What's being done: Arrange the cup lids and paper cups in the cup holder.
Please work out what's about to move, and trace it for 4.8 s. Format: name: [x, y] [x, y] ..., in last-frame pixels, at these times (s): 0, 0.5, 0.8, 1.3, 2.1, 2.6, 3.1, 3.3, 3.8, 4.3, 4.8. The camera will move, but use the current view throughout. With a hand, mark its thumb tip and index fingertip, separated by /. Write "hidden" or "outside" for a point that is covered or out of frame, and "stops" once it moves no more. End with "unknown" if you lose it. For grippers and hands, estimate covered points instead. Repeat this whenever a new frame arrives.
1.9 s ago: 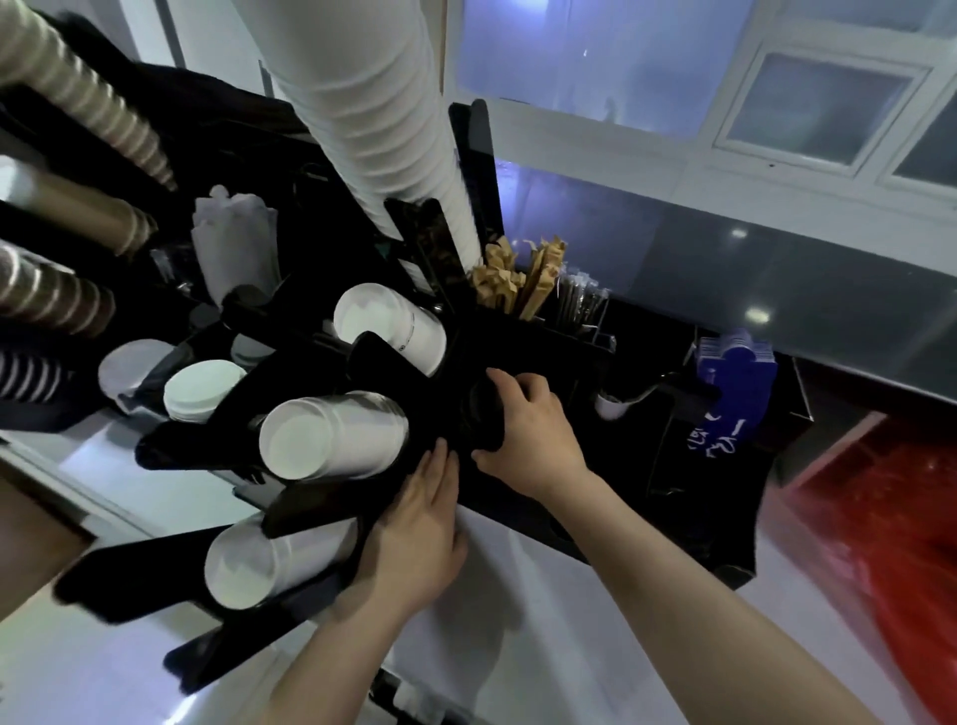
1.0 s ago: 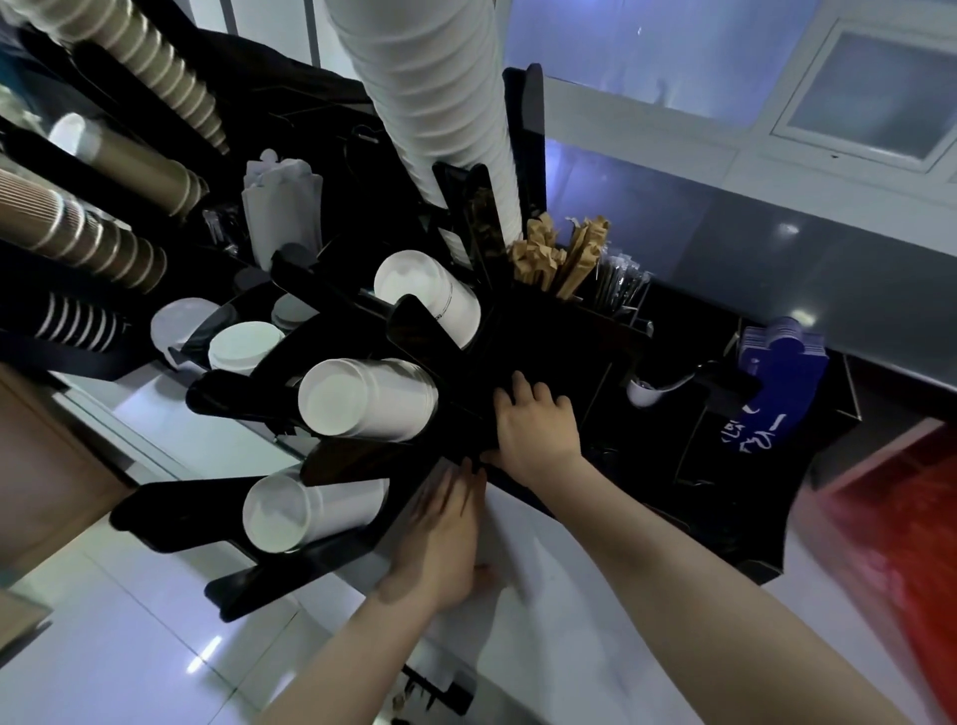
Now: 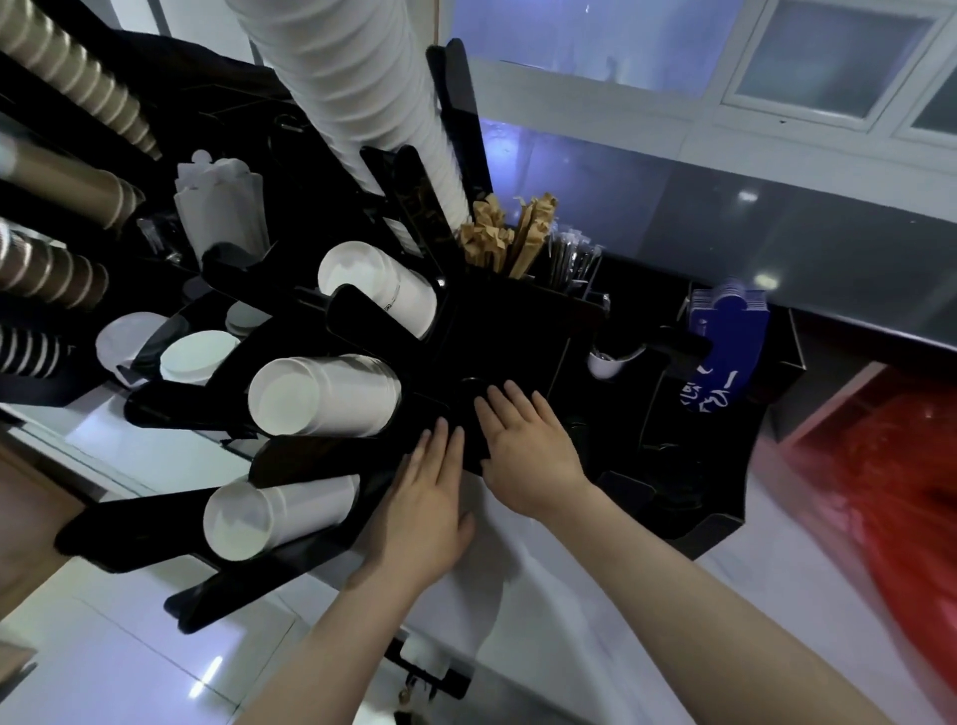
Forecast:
stack of black cup lids: hidden hidden [684, 476] [667, 473] [689, 461] [610, 430] outside outside outside [61, 358] [213, 400]
left hand: [473, 495]/[453, 416] [553, 474]/[548, 393] [568, 479]/[571, 401] [565, 481]/[577, 408] [567, 489]/[576, 412] [552, 489]/[551, 385] outside outside outside [72, 390]/[71, 304] [172, 409]/[200, 342]
right hand: [479, 447]/[478, 387] [599, 469]/[604, 419] [685, 491]/[679, 440] [647, 508]/[662, 421] [662, 504]/[702, 415] [576, 483]/[619, 363] outside outside outside [39, 395]/[65, 312] [192, 428]/[229, 368]

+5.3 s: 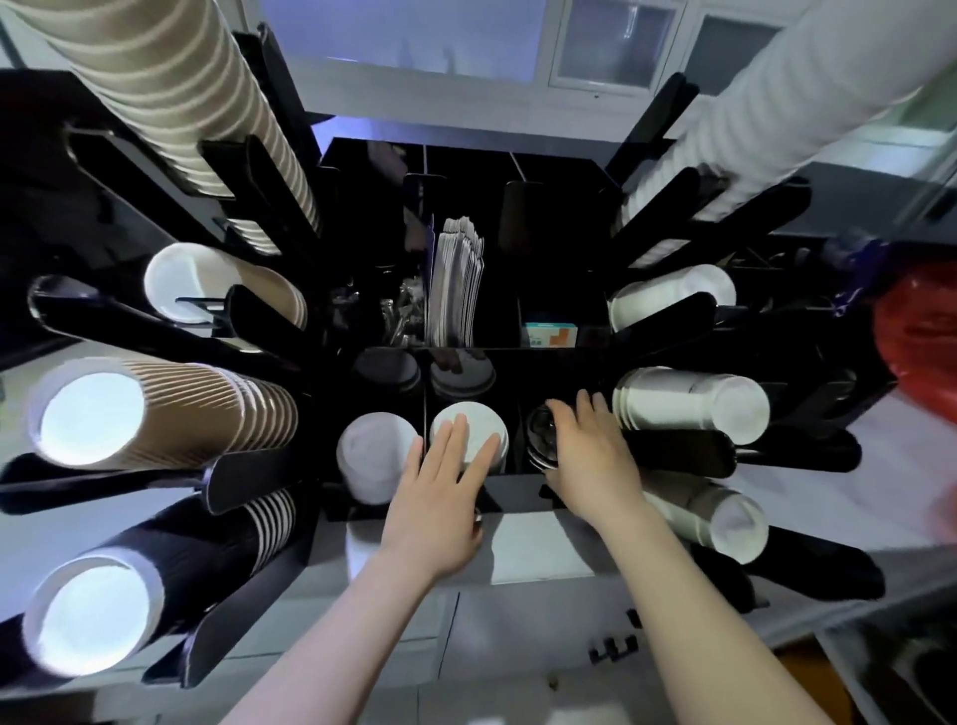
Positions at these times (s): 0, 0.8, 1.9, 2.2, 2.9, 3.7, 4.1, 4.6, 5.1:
stack of black cup lids: hidden hidden hidden hidden [850, 367] [832, 368] [883, 354] outside outside
left hand: [480, 509]/[491, 426] [479, 507]/[489, 425] outside outside [808, 386]/[798, 332] [775, 406]/[755, 343] [808, 403]/[795, 338] [945, 397]/[944, 370] outside
right hand: [548, 465]/[553, 394] [563, 494]/[539, 424] outside outside [850, 380]/[834, 337] [843, 397]/[811, 338] [879, 389]/[869, 321] [939, 429]/[932, 342] outside

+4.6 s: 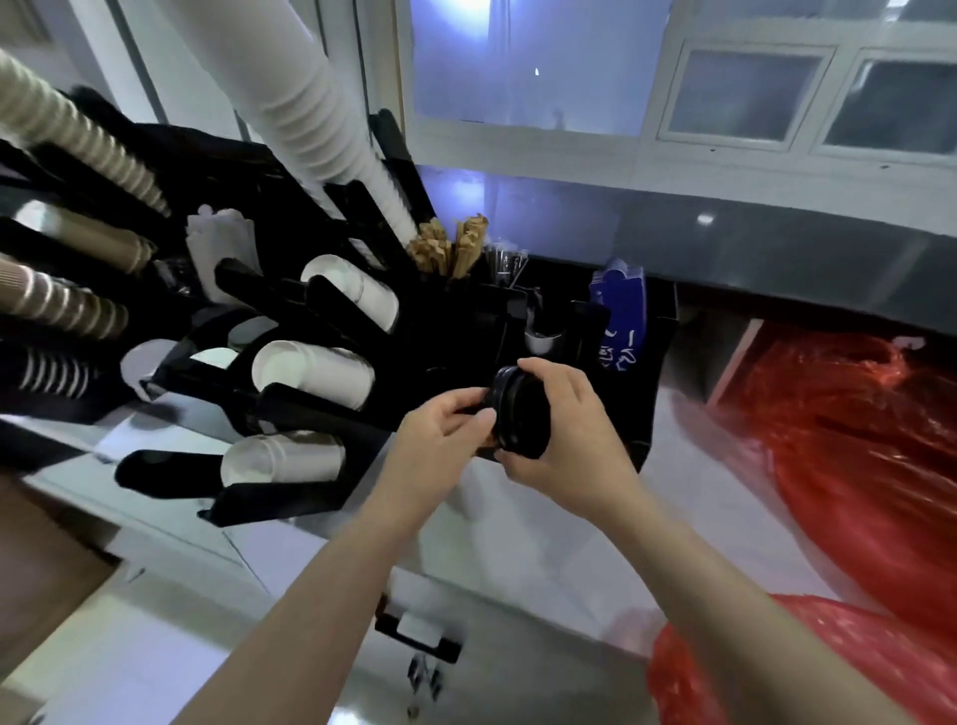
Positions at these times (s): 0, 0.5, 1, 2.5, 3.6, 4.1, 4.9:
stack of black cup lids: [519, 410] [160, 470] outside [251, 383] [221, 374] hidden hidden
left hand: [486, 416]/[495, 387] [123, 457]/[119, 465] outside [188, 422]/[207, 355] [166, 397]/[183, 330] [16, 214]/outside outside
right hand: [499, 457]/[517, 362] [143, 530]/[197, 387] outside [235, 383]/[280, 359] [212, 361]/[236, 342] [13, 189]/[3, 168] outside

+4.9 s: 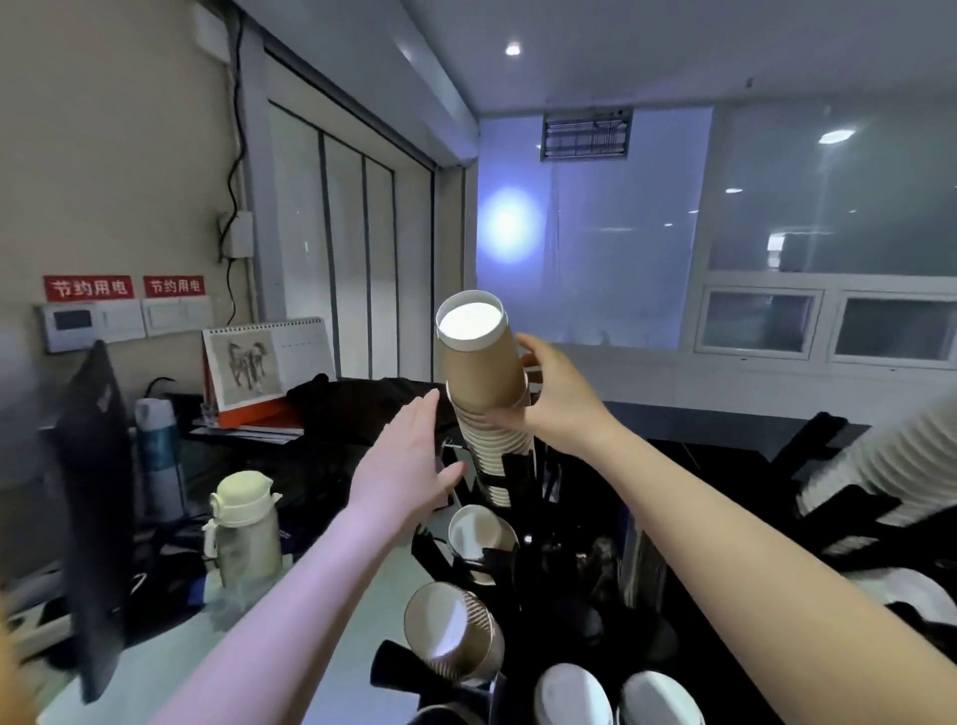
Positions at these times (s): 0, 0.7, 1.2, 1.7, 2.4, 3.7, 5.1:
stack of brown paper cups: [481, 359] [482, 363] [458, 362] [441, 338] [355, 307] [417, 462] [478, 520]
left hand: [464, 457]/[433, 382] [492, 423]/[467, 366] [496, 413]/[475, 370] [495, 377]/[464, 349] [407, 349]/[398, 318] [446, 508]/[436, 475] [468, 451]/[431, 403]
right hand: [479, 415]/[510, 339] [479, 429]/[484, 381] [465, 439]/[483, 367] [475, 428]/[480, 361] [402, 397]/[425, 325] [486, 516]/[472, 465] [534, 447]/[537, 431]

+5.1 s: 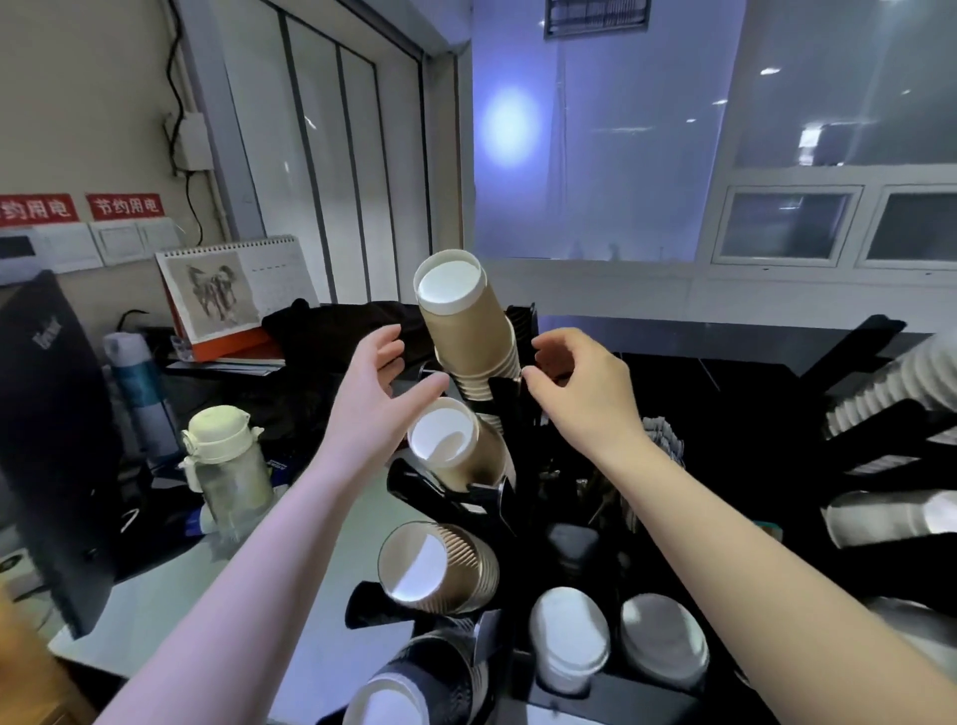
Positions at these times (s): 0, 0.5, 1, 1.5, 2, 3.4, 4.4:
short stack of brown paper cups: [464, 314] [463, 310] [433, 266] [387, 334] [429, 405] [445, 433] [497, 443]
left hand: [444, 376]/[401, 322] [484, 362]/[466, 327] [472, 306]/[440, 288] [426, 393]/[391, 343] [445, 470]/[417, 393] [411, 425]/[408, 382] [944, 599]/[915, 497]
right hand: [525, 369]/[528, 350] [481, 360]/[499, 345] [457, 321]/[478, 279] [434, 401]/[448, 322] [432, 474]/[463, 405] [480, 471]/[486, 436] outside

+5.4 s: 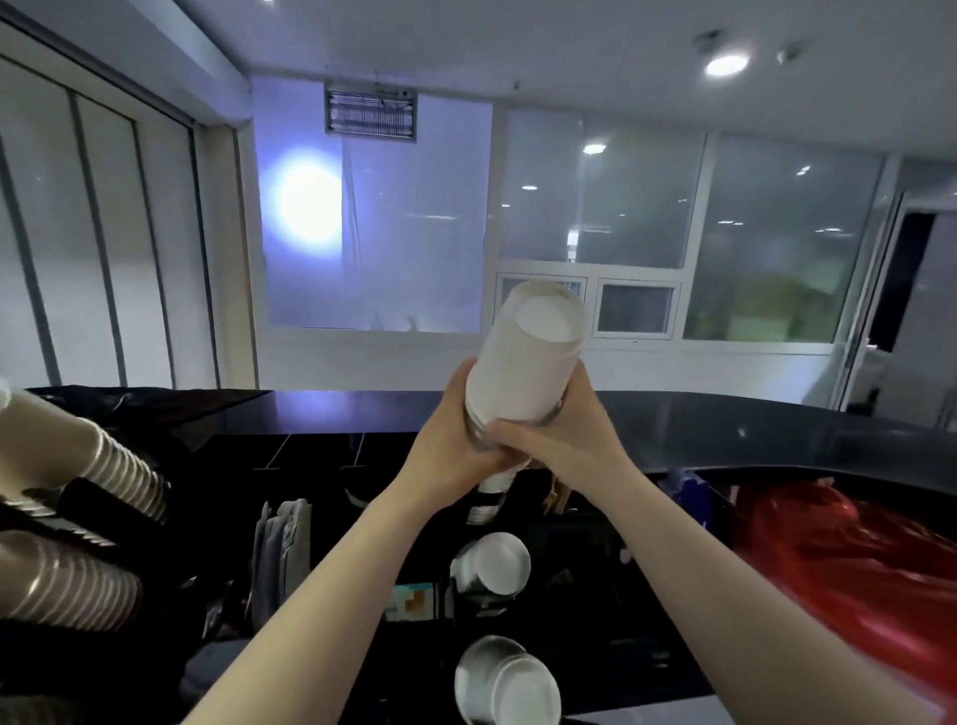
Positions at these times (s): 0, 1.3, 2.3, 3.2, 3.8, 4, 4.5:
stack of white paper cups: [525, 356] [553, 333] [596, 502] [503, 531] [501, 556] stops
left hand: [533, 450]/[495, 362] [528, 461]/[496, 387] [578, 582]/[527, 471] [433, 545]/[436, 475] [432, 542]/[439, 478] [443, 512]/[442, 452] [491, 486]/[471, 421]
right hand: [485, 429]/[534, 358] [503, 400]/[544, 339] [552, 577]/[588, 467] [482, 582]/[513, 492] [513, 532]/[520, 503] [523, 487]/[555, 455] [471, 455]/[510, 396]

